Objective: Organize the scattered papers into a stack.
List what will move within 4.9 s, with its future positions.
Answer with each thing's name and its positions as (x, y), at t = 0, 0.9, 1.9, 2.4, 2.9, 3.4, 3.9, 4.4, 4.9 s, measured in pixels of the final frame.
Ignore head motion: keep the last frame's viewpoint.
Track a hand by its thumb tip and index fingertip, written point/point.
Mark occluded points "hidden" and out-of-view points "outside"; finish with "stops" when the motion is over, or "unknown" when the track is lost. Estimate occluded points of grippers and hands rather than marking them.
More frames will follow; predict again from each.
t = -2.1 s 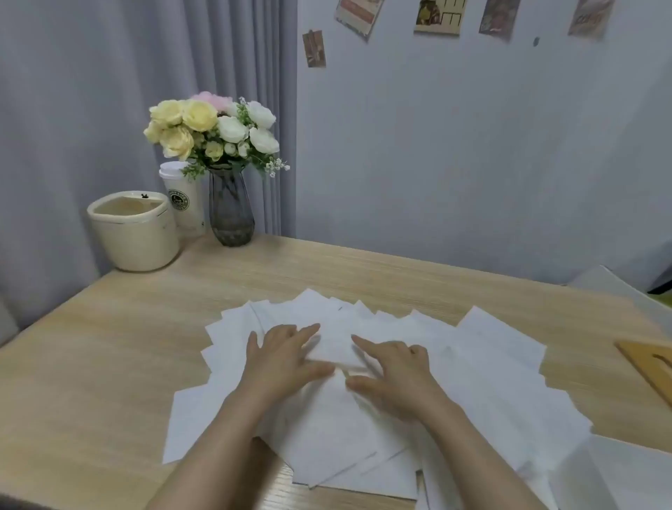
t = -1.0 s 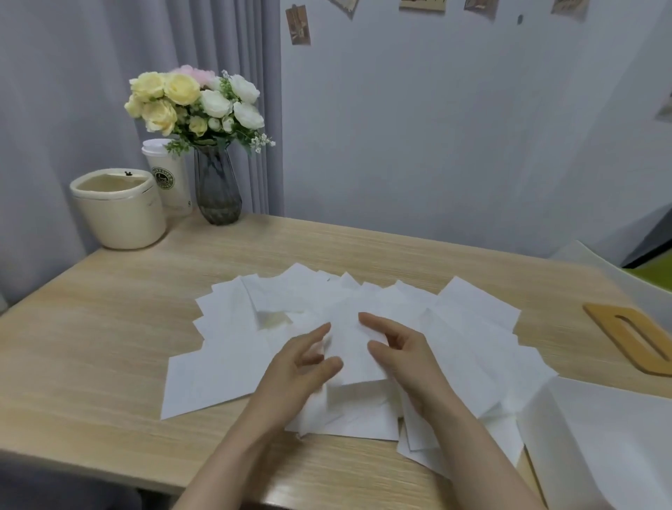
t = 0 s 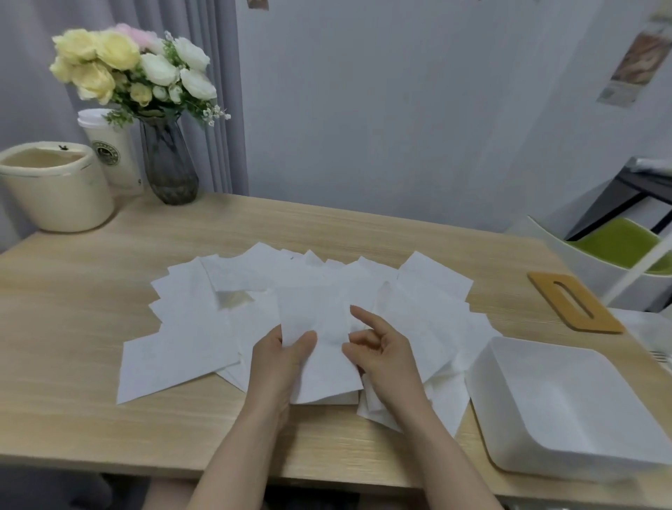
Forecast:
white paper sheets: (317, 343) (317, 319) (333, 296) (328, 295) (325, 296) (317, 308) (321, 320) (328, 316) (327, 313)
white paper sheet: (412, 331) (401, 320) (340, 288) (328, 290) (324, 291) hidden hidden hidden hidden
white paper sheet: hidden hidden hidden hidden hidden hidden (389, 358) (399, 337) (389, 295)
left hand: (312, 333)/(313, 326) (308, 305)/(311, 301) (300, 272)/(322, 278) (297, 269)/(328, 275) (308, 268)/(326, 270) (313, 295)/(315, 284) (315, 301)/(317, 294) (319, 300)/(321, 294) (312, 298)/(318, 293)
right hand: (345, 347)/(346, 310) (409, 279)/(404, 288) (362, 260)/(356, 265) (339, 274)/(337, 270) (335, 275)/(335, 268) (338, 292)/(346, 275) (392, 323)/(406, 308) (412, 298)/(409, 304) (401, 260)/(397, 259)

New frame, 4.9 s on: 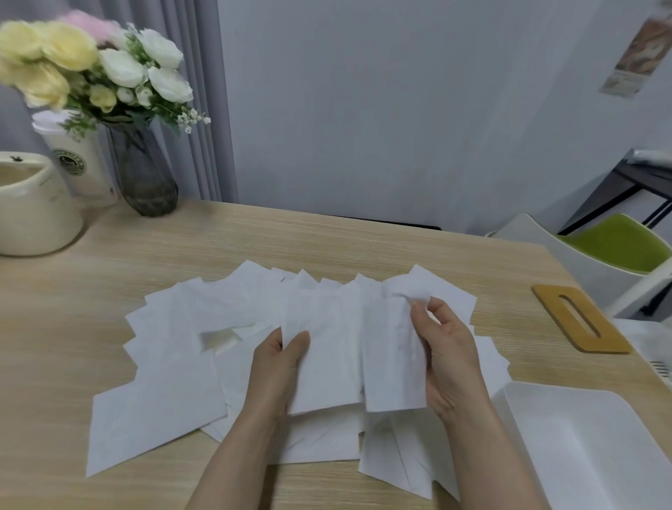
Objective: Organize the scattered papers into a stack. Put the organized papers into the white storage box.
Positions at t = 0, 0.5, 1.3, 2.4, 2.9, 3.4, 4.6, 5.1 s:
white paper sheets: (323, 352) (325, 353) (327, 352) (329, 330) (332, 330) (393, 330) (570, 452) (553, 455)
white paper sheet: (395, 347) (330, 353) (326, 351) hidden hidden hidden hidden hidden
left hand: (307, 335)/(313, 330) (312, 318)/(323, 322) (300, 318)/(317, 312) (280, 314)/(276, 295) (289, 318)/(288, 292) (368, 336)/(354, 282) (575, 456)/(543, 422) (564, 451)/(529, 434)
right hand: (408, 304)/(403, 302) (348, 320)/(351, 306) (354, 309)/(360, 293) (365, 323)/(355, 316) (358, 318)/(377, 282) (420, 342)/(421, 306) (611, 464)/(600, 455) (601, 474)/(605, 475)

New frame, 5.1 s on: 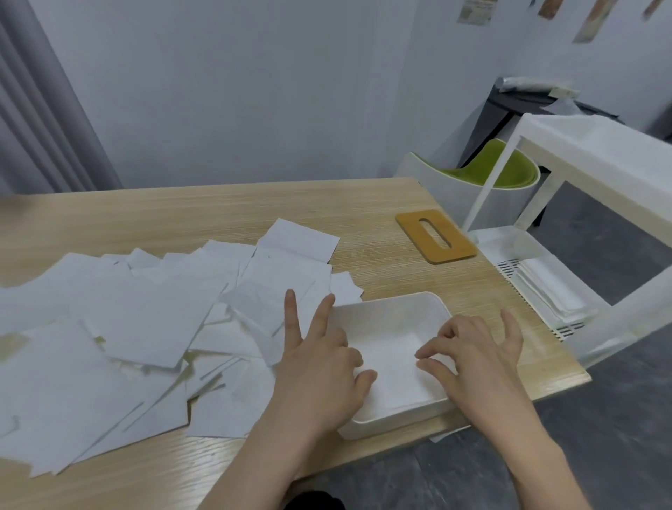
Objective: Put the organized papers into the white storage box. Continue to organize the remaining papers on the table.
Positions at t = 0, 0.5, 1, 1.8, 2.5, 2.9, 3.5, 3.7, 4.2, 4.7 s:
white paper sheets: hidden hidden hidden (248, 308) (199, 285) (158, 305) (95, 318) (103, 320) (112, 321) (119, 321)
white paper sheet: hidden hidden hidden hidden hidden hidden (176, 305) (176, 305) (177, 309) (158, 283)
left hand: (376, 355)/(362, 350) (368, 336)/(364, 327) (304, 308)/(314, 294) (165, 302)/(174, 278) (147, 276)/(155, 261) (121, 297)/(135, 283) (60, 318)/(68, 302) (68, 321)/(76, 302) (76, 321)/(88, 305) (88, 318)/(103, 310)
right hand: (416, 365)/(417, 364) (407, 343)/(403, 335) (354, 321)/(353, 309) (238, 296)/(286, 269) (210, 289)/(200, 259) (166, 312)/(156, 282) (186, 310)/(219, 271) (168, 322)/(210, 279) (195, 310)/(184, 282) (193, 271)/(194, 226)

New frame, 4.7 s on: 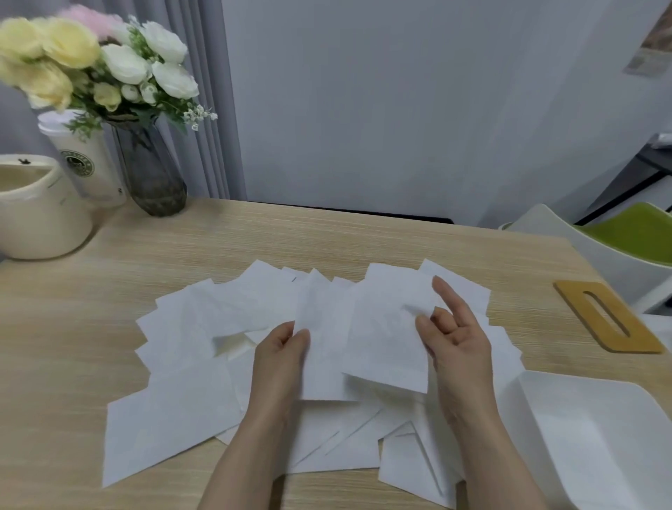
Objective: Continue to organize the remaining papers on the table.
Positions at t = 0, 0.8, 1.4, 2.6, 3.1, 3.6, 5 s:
white paper sheets: (323, 345) (352, 352) (357, 352) (339, 353) (335, 359) (349, 361) (327, 327)
white paper sheet: (391, 328) (352, 352) hidden hidden hidden hidden hidden
white paper sheet: hidden hidden hidden (383, 341) (353, 359) (373, 345) (328, 327)
left hand: (307, 339)/(323, 335) (334, 328)/(348, 323) (343, 345)/(347, 330) (324, 347)/(330, 335) (325, 340)/(329, 328) (319, 328)/(337, 325) (324, 322)/(314, 303)
right hand: (414, 321)/(429, 280) (371, 330)/(388, 292) (389, 350)/(393, 335) (397, 341)/(385, 307) (329, 391)/(324, 364) (396, 338)/(390, 339) (351, 360)/(362, 330)

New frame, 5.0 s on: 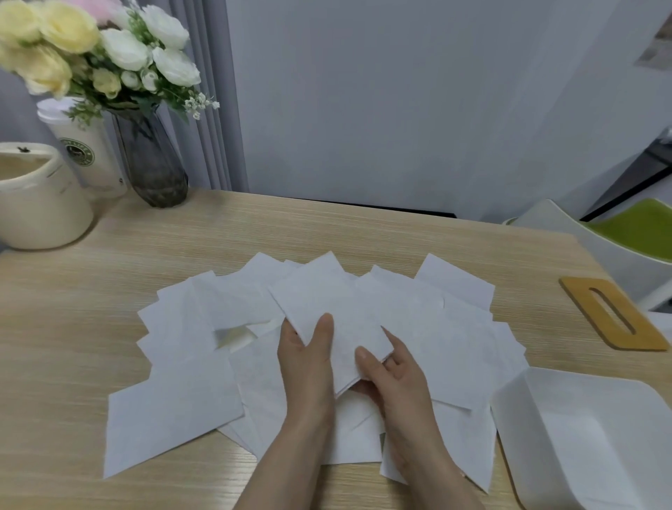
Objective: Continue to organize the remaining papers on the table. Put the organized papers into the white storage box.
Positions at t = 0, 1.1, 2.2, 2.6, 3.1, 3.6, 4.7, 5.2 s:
white paper sheets: (331, 321) (519, 365) (597, 448) (591, 456) stops
white paper sheets: hidden hidden hidden hidden (334, 331) (334, 331) (345, 325) (260, 360)
left hand: (327, 316)/(317, 297) (475, 374)/(484, 333) (583, 426)/(576, 415) (579, 429)/(551, 421) (584, 423)/(585, 400) (410, 361)/(421, 344) (263, 350)/(272, 331) (247, 357)/(250, 342)
right hand: (354, 354)/(366, 324) (580, 381)/(581, 358) (653, 451)/(641, 447) (662, 459)/(651, 458) (639, 438)/(636, 428) (498, 382)/(497, 366) (378, 320)/(367, 326) (294, 364)/(287, 351)

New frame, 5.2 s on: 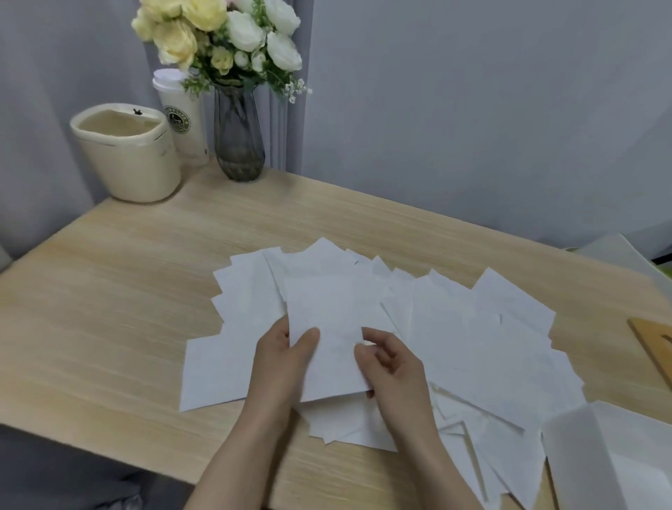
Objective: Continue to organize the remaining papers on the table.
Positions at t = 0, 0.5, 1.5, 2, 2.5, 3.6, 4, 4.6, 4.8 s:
white paper sheets: (328, 336) (282, 337) (304, 339) (339, 348) (345, 345) (343, 344) (346, 348) (351, 343) (354, 342)
white paper sheet: (344, 377) (344, 377) (393, 333) (342, 346) (345, 345) hidden hidden hidden hidden
white paper sheet: hidden hidden hidden (444, 322) (444, 322) (443, 319) (444, 316) (358, 338) (357, 339)
left hand: (314, 331)/(319, 319) (275, 329)/(274, 317) (292, 333)/(289, 313) (301, 319)/(326, 321) (316, 326)/(331, 319) (317, 321)/(332, 311) (320, 325)/(334, 314) (319, 322)/(333, 313) (320, 316)/(340, 309)
right hand: (359, 347)/(355, 333) (348, 361)/(366, 327) (417, 317)/(416, 315) (369, 322)/(368, 324) (375, 325)/(375, 328) (447, 334)/(451, 315) (470, 326)/(460, 306) (381, 352)/(373, 332) (378, 354)/(371, 333)

